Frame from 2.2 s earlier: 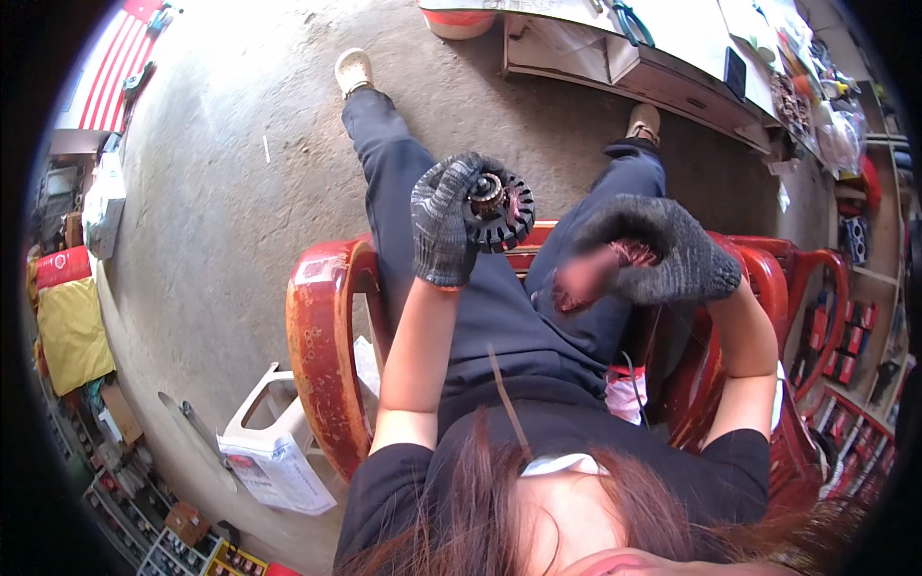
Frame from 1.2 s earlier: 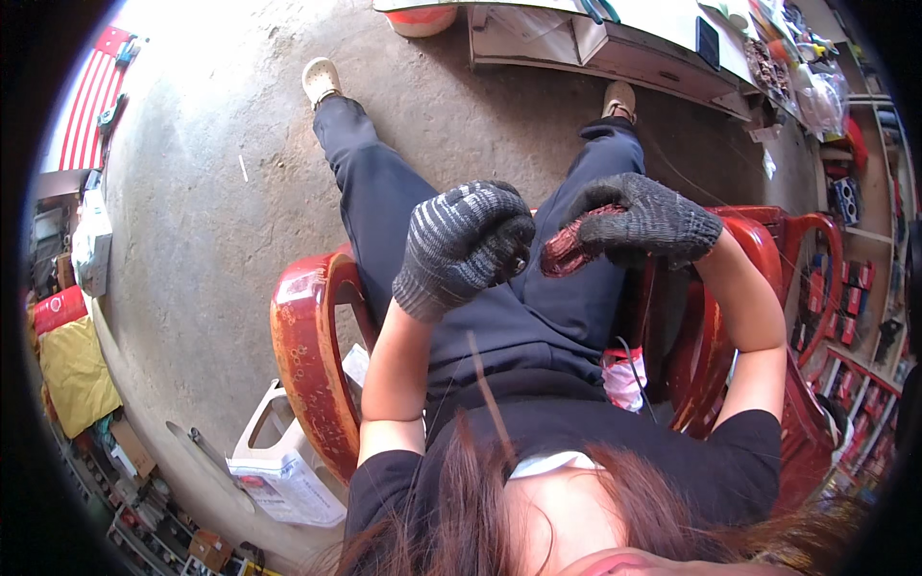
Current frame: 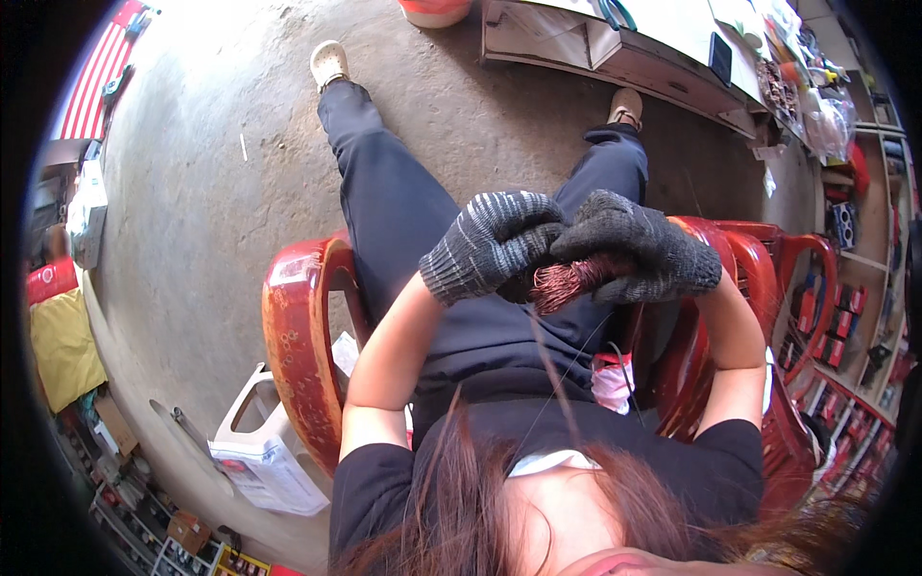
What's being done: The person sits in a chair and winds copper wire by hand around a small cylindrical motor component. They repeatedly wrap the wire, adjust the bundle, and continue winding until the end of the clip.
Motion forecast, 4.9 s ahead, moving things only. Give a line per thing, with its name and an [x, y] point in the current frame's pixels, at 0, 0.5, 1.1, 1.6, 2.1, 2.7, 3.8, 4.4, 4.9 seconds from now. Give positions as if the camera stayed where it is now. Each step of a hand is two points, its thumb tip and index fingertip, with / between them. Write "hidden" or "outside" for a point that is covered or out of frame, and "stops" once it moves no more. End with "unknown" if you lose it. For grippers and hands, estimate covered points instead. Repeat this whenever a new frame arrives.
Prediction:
slotted motor armature: hidden [502, 220] [500, 217] [501, 215] [490, 197] [489, 197] [545, 148] [536, 140] [537, 145]
copper wire bundle: [576, 278] [589, 235] [580, 269] [569, 281] [531, 279] [577, 227] [598, 179] [594, 156] [603, 153]
left hand: [556, 240]/[558, 224] [477, 163]/[499, 171] [440, 149]/[486, 153] [443, 159]/[490, 158] [422, 163]/[472, 156] [401, 151]/[464, 140] [554, 189]/[554, 150] [534, 185]/[532, 156] [515, 182]/[514, 158]
right hand: [596, 307]/[561, 244] [608, 259]/[589, 207] [605, 303]/[577, 234] [590, 316]/[567, 248] [541, 310]/[525, 245] [598, 241]/[556, 215] [625, 181]/[564, 171] [621, 173]/[575, 156] [624, 167]/[572, 151]

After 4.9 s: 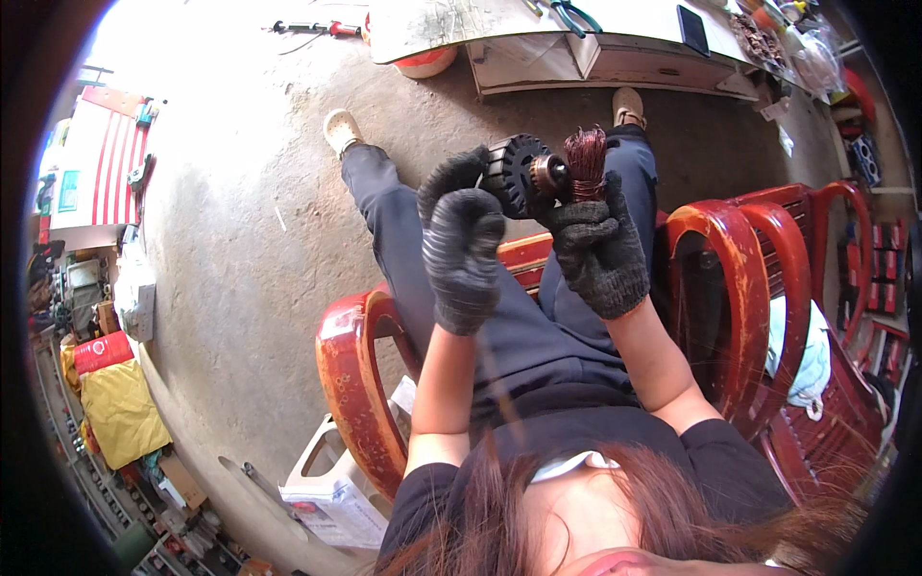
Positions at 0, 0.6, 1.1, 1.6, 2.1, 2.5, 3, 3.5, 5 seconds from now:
slotted motor armature: [521, 176] [515, 199] [456, 165] [462, 166] [429, 177] [504, 188] [520, 186] [500, 204] [532, 215]
copper wire bundle: [586, 166] [562, 176] [567, 181] [525, 221] [540, 215] [565, 214] [573, 216] [572, 245] [622, 144]
left hand: [507, 214]/[500, 194] [524, 184]/[540, 172] [434, 164]/[457, 141] [463, 175]/[439, 136] [398, 193]/[423, 160] [485, 206]/[469, 165] [509, 201]/[494, 163] [472, 191]/[503, 161] [519, 216]/[521, 186]
right hand: [611, 173]/[557, 172] [596, 175]/[545, 185] [585, 185]/[571, 178] [516, 224]/[513, 216] [547, 214]/[542, 211] [549, 216]/[542, 217] [553, 224]/[546, 218] [576, 253]/[560, 225] [624, 165]/[637, 133]

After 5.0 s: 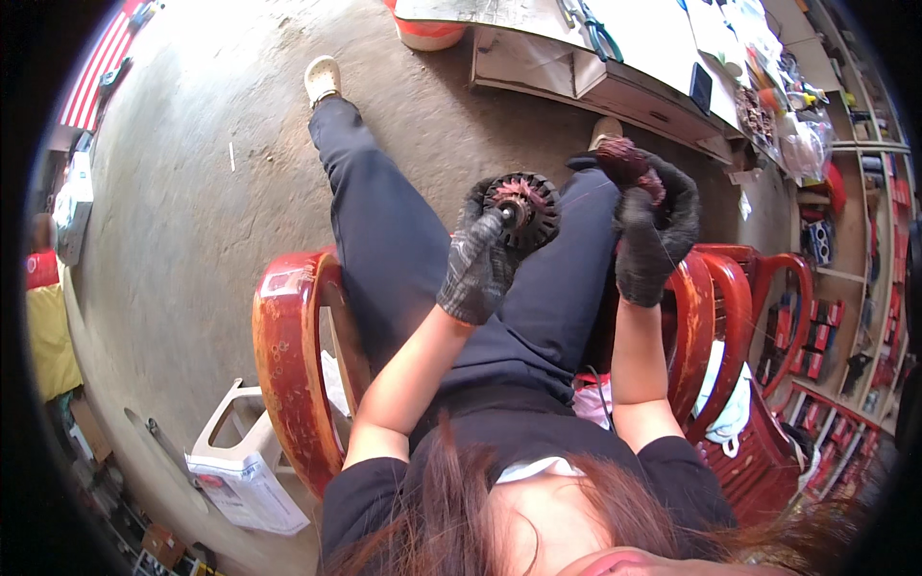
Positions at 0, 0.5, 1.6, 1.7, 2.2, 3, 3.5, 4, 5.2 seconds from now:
slotted motor armature: [520, 212] [500, 189] [532, 226] [524, 222] [515, 218] [515, 167] [528, 232] [548, 281] [562, 301]
copper wire bundle: [631, 170] [582, 206] [630, 216] [658, 201] [593, 186] [568, 274] [617, 193] [609, 192] [589, 206]
left hand: [511, 209]/[514, 181] [504, 233]/[457, 156] [478, 188]/[530, 179] [493, 190]/[533, 183] [509, 230]/[489, 175] [489, 143]/[511, 128] [509, 223]/[519, 193] [547, 316]/[535, 223] [554, 329]/[570, 252]
right hand: [628, 189]/[648, 165] [578, 222]/[590, 185] [628, 232]/[648, 190] [651, 219]/[679, 183] [594, 205]/[612, 170] [573, 292]/[577, 244] [606, 222]/[642, 193] [594, 214]/[638, 192] [606, 225]/[601, 187]

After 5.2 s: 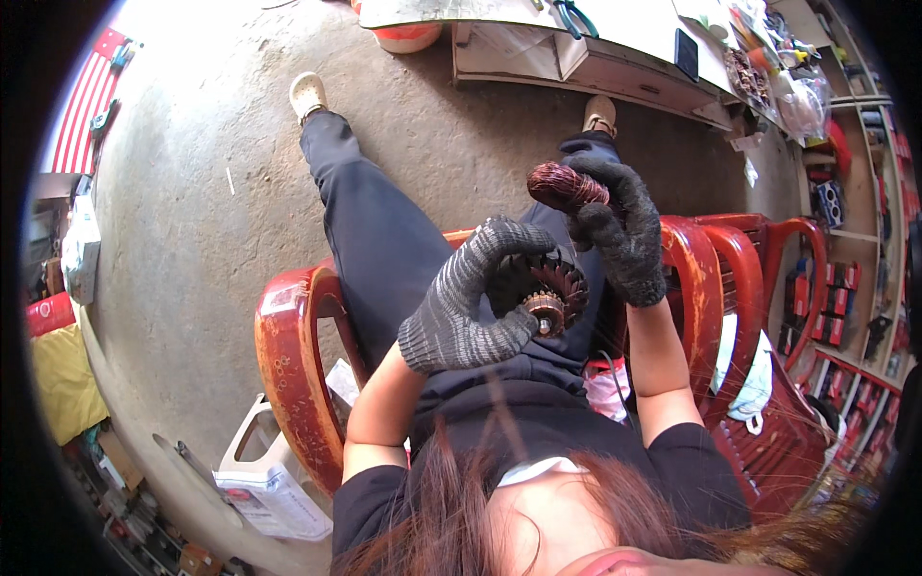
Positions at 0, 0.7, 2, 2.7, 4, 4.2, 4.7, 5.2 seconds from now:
slotted motor armature: [542, 294] [492, 255] [437, 227] [403, 189] [397, 185] [394, 188] [401, 186] [394, 189]
copper wire bundle: [568, 190] [546, 226] [525, 237] [458, 235] [453, 242] [447, 246] [449, 244] [442, 240]
left hand: [537, 323]/[545, 242] [486, 277]/[488, 196] [419, 220]/[462, 198] [380, 203]/[412, 174] [371, 191]/[402, 164] [367, 192]/[396, 164] [372, 193]/[412, 170] [358, 202]/[401, 179]
right hand: [586, 208]/[580, 169] [540, 252]/[538, 196] [522, 249]/[512, 218] [446, 253]/[479, 189] [549, 212]/[491, 168] [542, 215]/[485, 178] [478, 247]/[485, 206] [456, 264]/[462, 220]

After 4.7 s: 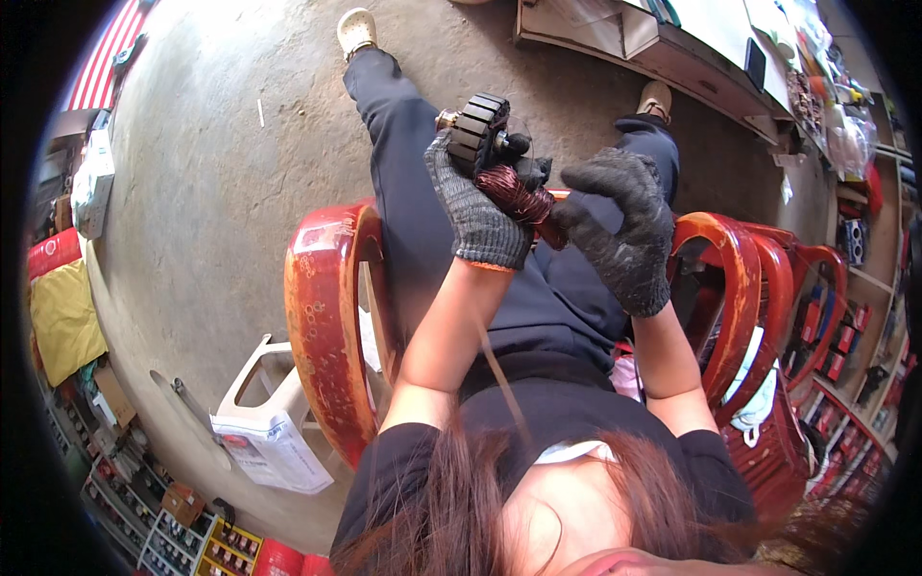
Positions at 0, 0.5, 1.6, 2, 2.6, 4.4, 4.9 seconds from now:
slotted motor armature: [477, 131] [470, 132] [475, 138] [467, 135] [469, 135] [482, 112] [532, 89]
copper wire bundle: [520, 202] [518, 195] [512, 192] [508, 189] [509, 196] [543, 201] [544, 248]
left hand: [443, 133]/[491, 116] [428, 140]/[479, 124] [434, 137]/[477, 131] [429, 140]/[478, 125] [429, 140]/[486, 124] [448, 111]/[462, 92] [505, 79]/[503, 57]
right hand: [562, 210]/[576, 168] [530, 224]/[548, 178] [537, 212]/[548, 192] [538, 234]/[540, 207] [546, 203]/[534, 179] [550, 212]/[553, 180] [557, 258]/[545, 219]

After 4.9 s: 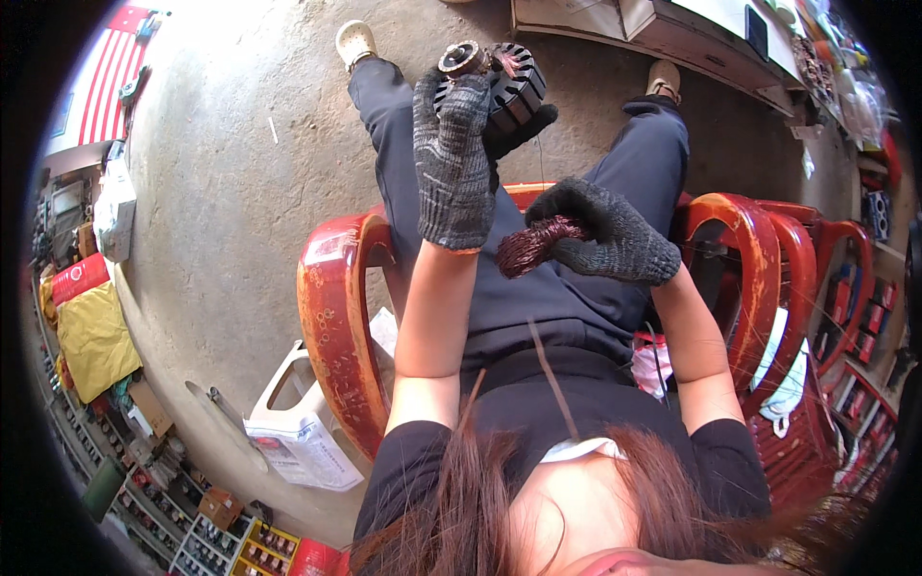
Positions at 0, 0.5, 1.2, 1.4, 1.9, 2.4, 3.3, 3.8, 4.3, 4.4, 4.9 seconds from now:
slotted motor armature: [501, 86] [523, 122] [527, 176] [538, 188] [553, 210] [540, 198] [514, 145] [529, 174] [552, 186] [546, 198] [537, 158]
copper wire bundle: [542, 243] [565, 202] [622, 121] [625, 122] [586, 135] [598, 166] [605, 206] [612, 151] [609, 188] [606, 219] [632, 260]
left hand: [469, 81]/[471, 59] [498, 108]/[492, 98] [488, 158]/[518, 156] [511, 168]/[543, 173] [539, 189]/[557, 180] [560, 207]/[528, 141] [478, 128]/[506, 136] [495, 163]/[525, 166] [562, 190]/[544, 140] [552, 196]/[552, 155] [529, 142]/[547, 140]
right hand: [556, 252]/[540, 214] [580, 224]/[582, 170] [627, 144]/[644, 116] [629, 139]/[652, 115] [588, 156]/[602, 129] [599, 184]/[610, 142] [622, 214]/[614, 176] [611, 176]/[643, 136] [604, 206]/[605, 171] [605, 237]/[600, 198] [668, 272]/[631, 224]

